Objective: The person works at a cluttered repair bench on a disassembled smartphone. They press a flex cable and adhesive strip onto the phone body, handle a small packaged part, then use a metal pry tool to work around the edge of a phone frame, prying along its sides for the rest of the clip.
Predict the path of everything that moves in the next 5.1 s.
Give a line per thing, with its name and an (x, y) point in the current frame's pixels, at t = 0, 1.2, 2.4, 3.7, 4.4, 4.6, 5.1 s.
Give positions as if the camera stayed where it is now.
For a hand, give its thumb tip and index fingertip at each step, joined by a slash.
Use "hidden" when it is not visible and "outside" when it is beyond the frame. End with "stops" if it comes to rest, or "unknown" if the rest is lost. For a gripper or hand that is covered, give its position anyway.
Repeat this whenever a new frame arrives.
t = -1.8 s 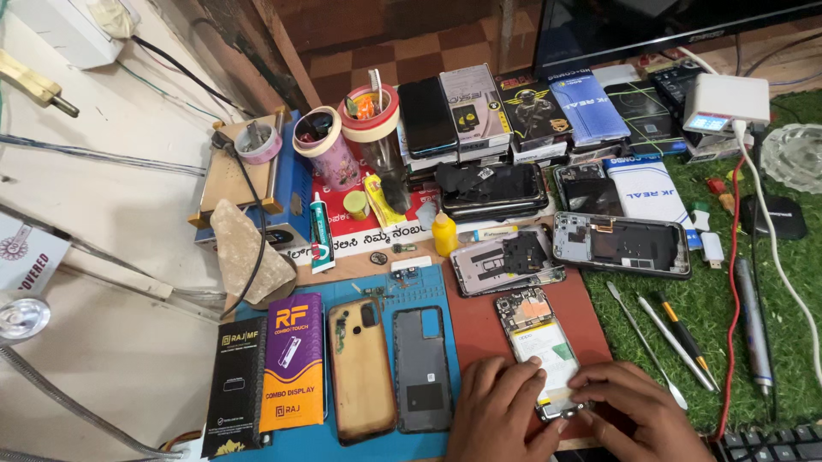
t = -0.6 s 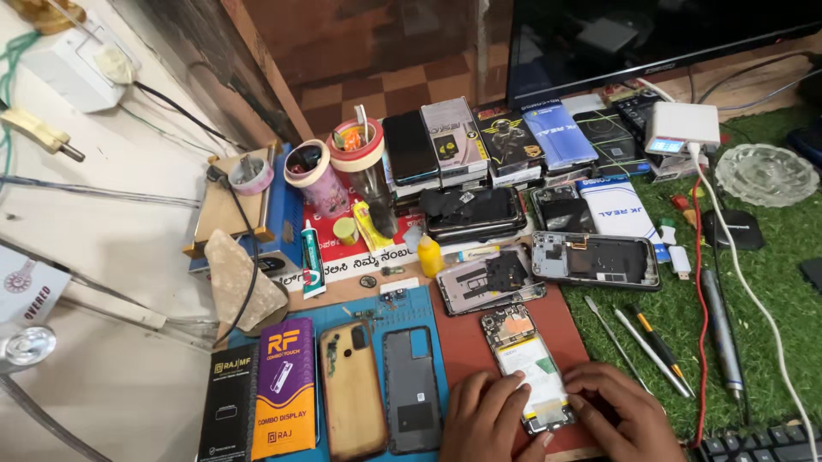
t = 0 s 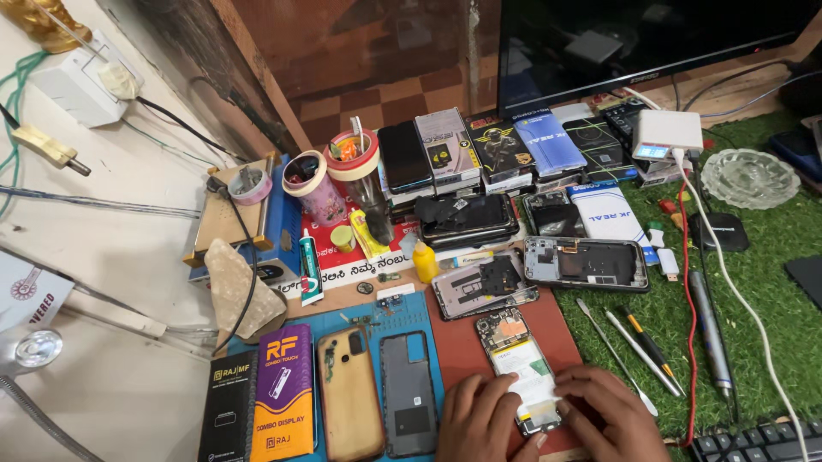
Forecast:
left hand: (538, 439)/(513, 402) (533, 435)/(509, 389) (533, 430)/(503, 383) (533, 432)/(505, 412) (536, 442)/(532, 431) (544, 442)/(513, 403) (553, 443)/(510, 375)
right hand: (563, 409)/(561, 397) (539, 436)/(523, 402) (540, 436)/(533, 417) (584, 430)/(571, 399) (542, 382)/(537, 367) (538, 381)/(531, 364) (532, 372)/(546, 357)

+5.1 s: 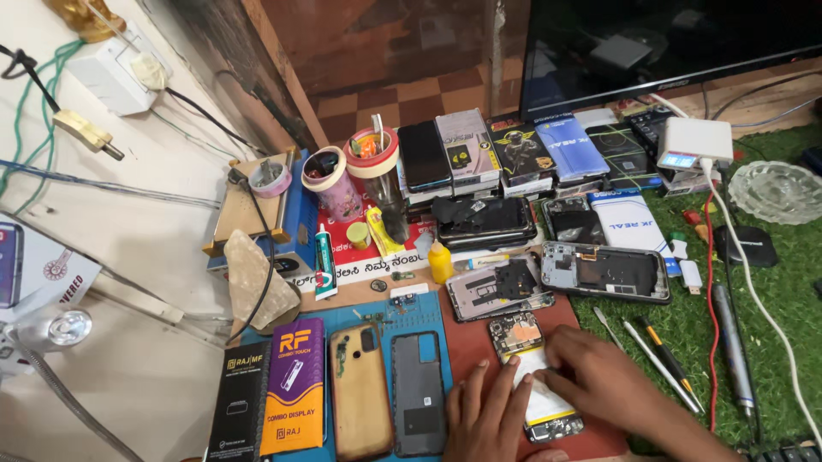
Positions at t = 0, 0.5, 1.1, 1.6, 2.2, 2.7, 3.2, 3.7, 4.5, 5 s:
left hand: (562, 453)/(520, 381) (560, 442)/(516, 395) (550, 439)/(513, 410) (549, 432)/(507, 392) (553, 435)/(510, 381) (552, 434)/(510, 380) (552, 435)/(512, 379) (556, 439)/(513, 383) (557, 437)/(518, 382) (555, 437)/(508, 377)
right hand: (543, 379)/(558, 365) (539, 393)/(555, 367) (542, 406)/(551, 356) (542, 357)/(537, 339) (537, 354)/(526, 334) (536, 356)/(521, 333) (532, 350)/(527, 338) (558, 376)/(554, 352) (556, 386)/(553, 367) (551, 383)/(556, 364)

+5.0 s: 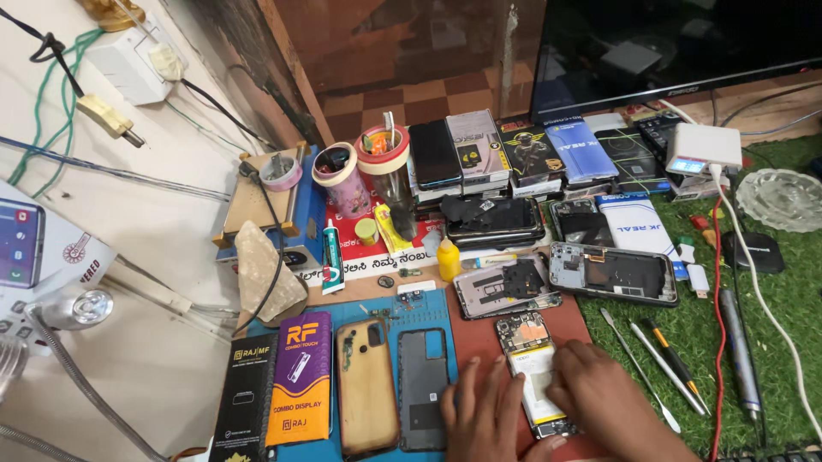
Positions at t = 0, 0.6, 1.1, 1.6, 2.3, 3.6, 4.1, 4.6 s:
disassembled smartphone body: (537, 375) (557, 386) (552, 384) (534, 372) stops
white phone battery with yellow edges: (539, 382) (555, 394) (538, 390) (519, 375) (520, 374) (519, 374) (512, 374) (512, 376)
left hand: (557, 438)/(512, 377) (544, 439)/(538, 386) (528, 440)/(533, 356) (517, 406)/(515, 339) (518, 406)/(509, 352) (518, 417)/(517, 407) (519, 421)/(516, 410) (528, 429)/(517, 413)
right hand: (554, 385)/(560, 366) (586, 395)/(589, 396) (571, 409)/(559, 373) (540, 401)/(534, 388) (543, 405)/(530, 392) (545, 419)/(531, 397) (539, 404)/(534, 393) (534, 398)/(532, 390)

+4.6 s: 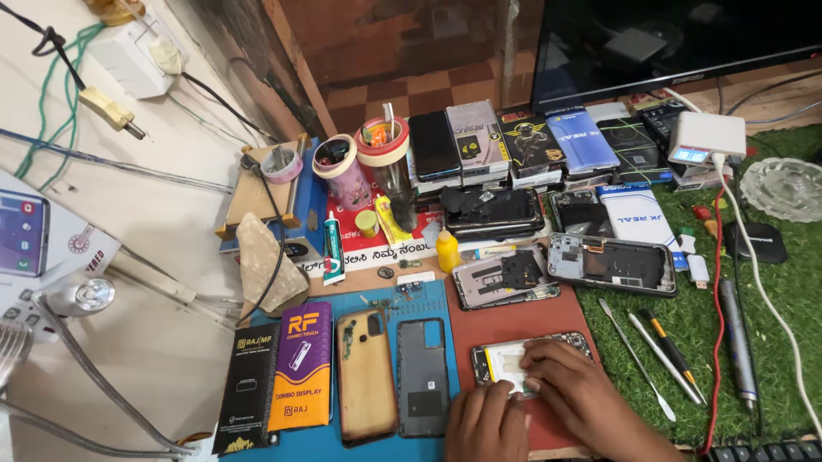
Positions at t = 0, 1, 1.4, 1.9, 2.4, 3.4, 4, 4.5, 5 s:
white phone battery with yellow edges: (511, 366) (515, 368) (514, 372) (511, 370) (513, 370) (536, 325) (553, 373) (551, 383) (550, 397)
left hand: (527, 418)/(516, 403) (522, 398)/(505, 347) (518, 397)/(505, 349) (529, 397)/(501, 347) (533, 396)/(500, 352) (517, 396)/(498, 341) (523, 409)/(497, 339) (532, 411)/(520, 369) (527, 409)/(524, 402)
right hand: (533, 387)/(532, 379) (541, 412)/(534, 382) (539, 408)/(528, 394) (539, 403)/(538, 394) (536, 401)/(541, 391) (574, 336)/(576, 334) (579, 353)/(587, 354) (566, 399)/(582, 354) (562, 410)/(565, 394)

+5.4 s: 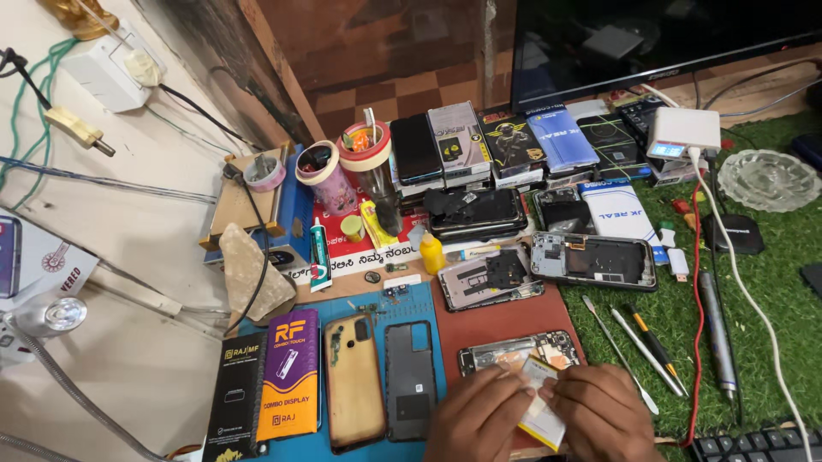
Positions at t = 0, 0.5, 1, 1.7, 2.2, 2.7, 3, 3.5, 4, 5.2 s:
white phone battery with yellow edges: (543, 403) (552, 415) (579, 381) (612, 257) stops
left hand: (515, 413)/(524, 395) (531, 431)/(529, 412) (535, 408)/(527, 367) (539, 424)/(510, 358) (540, 430)/(512, 363) (536, 419)/(495, 349) (502, 381)/(488, 345) (472, 361)/(481, 349) (480, 389)/(482, 368) (531, 351)/(534, 349)
right hand: (549, 406)/(553, 390) (558, 434)/(580, 403) (611, 416)/(594, 371) (621, 286)/(634, 242) (622, 287)/(638, 251) (627, 285)/(640, 254) (606, 333)/(614, 309) (530, 357)/(520, 337) (539, 384)/(534, 365) (535, 423)/(549, 396)

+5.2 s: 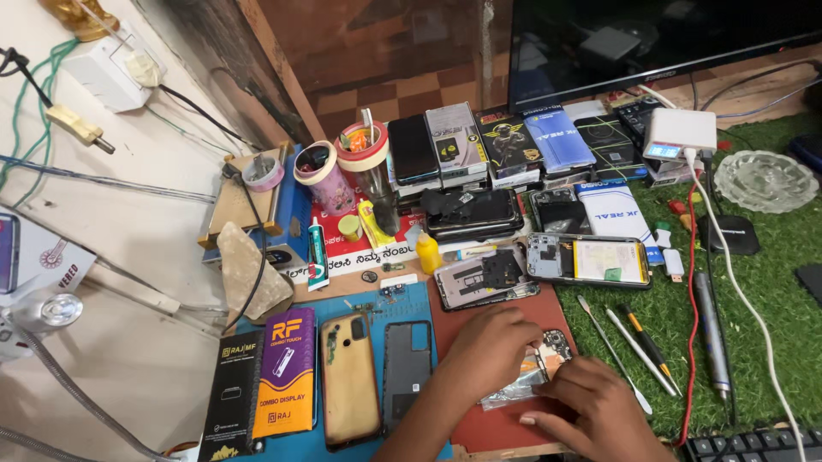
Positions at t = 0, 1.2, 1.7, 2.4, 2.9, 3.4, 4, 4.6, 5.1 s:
disassembled smartphone body: (524, 370) (524, 377) (519, 370) (515, 368) (519, 364) (533, 366) (530, 387) (513, 356) (510, 360)
left hand: (528, 351)/(531, 349) (533, 359)/(526, 357) (522, 358)/(530, 341) (462, 355)/(484, 345) (513, 410)/(518, 323) (513, 403)/(492, 321) (511, 354)/(511, 340) (519, 357)/(518, 339) (515, 360)/(516, 342)
right hand: (531, 423)/(545, 396) (534, 412)/(546, 394) (534, 414)/(546, 394) (532, 413)/(543, 393) (571, 380)/(577, 361) (611, 370)/(630, 346) (573, 389)/(575, 339) (540, 374)/(537, 346) (622, 336)/(633, 335)

